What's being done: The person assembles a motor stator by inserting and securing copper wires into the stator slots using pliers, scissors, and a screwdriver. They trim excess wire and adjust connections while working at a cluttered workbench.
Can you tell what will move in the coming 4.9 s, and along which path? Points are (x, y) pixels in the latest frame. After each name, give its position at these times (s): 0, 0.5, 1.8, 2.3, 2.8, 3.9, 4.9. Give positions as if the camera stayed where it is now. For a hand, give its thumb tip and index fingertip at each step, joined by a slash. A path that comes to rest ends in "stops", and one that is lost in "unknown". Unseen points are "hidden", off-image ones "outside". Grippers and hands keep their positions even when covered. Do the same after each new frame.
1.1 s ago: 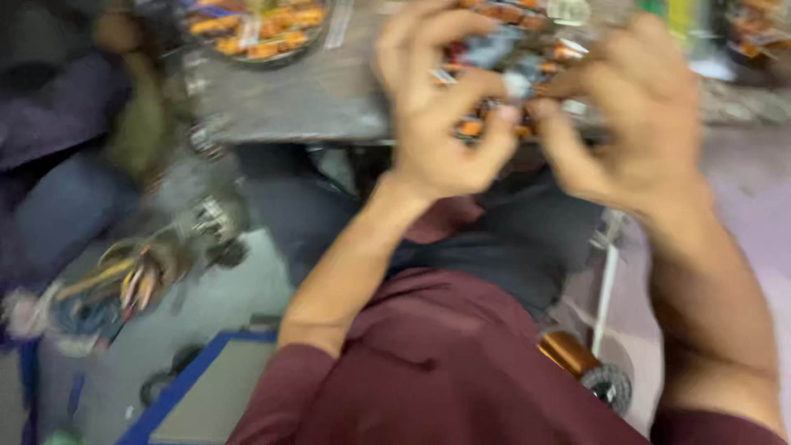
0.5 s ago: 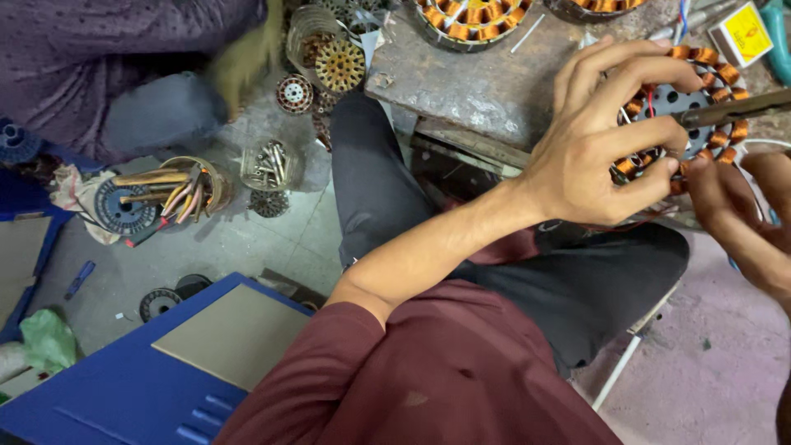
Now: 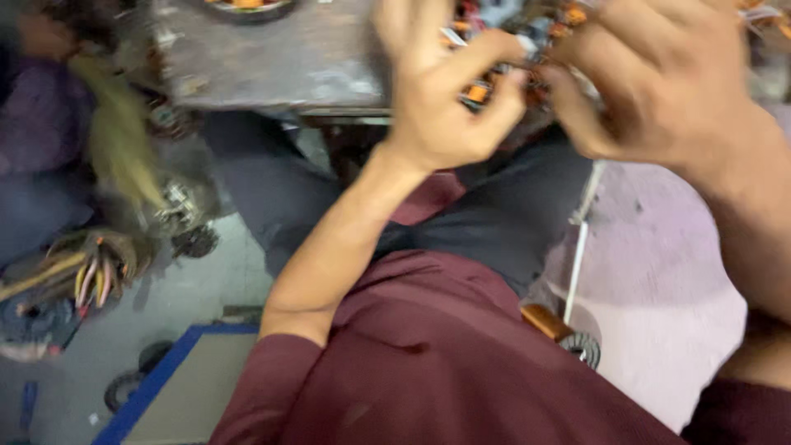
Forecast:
copper-wound motor stator with grey hub and shaft: (509, 35) (517, 41) (525, 40) (520, 33) (520, 21) (522, 40) (524, 46)
left hand: (520, 77)/(512, 53) (534, 76)/(525, 63) (536, 77)/(533, 56) (532, 75)/(530, 53) (524, 72)/(524, 50) (524, 85)/(525, 57) (532, 91)/(532, 68)

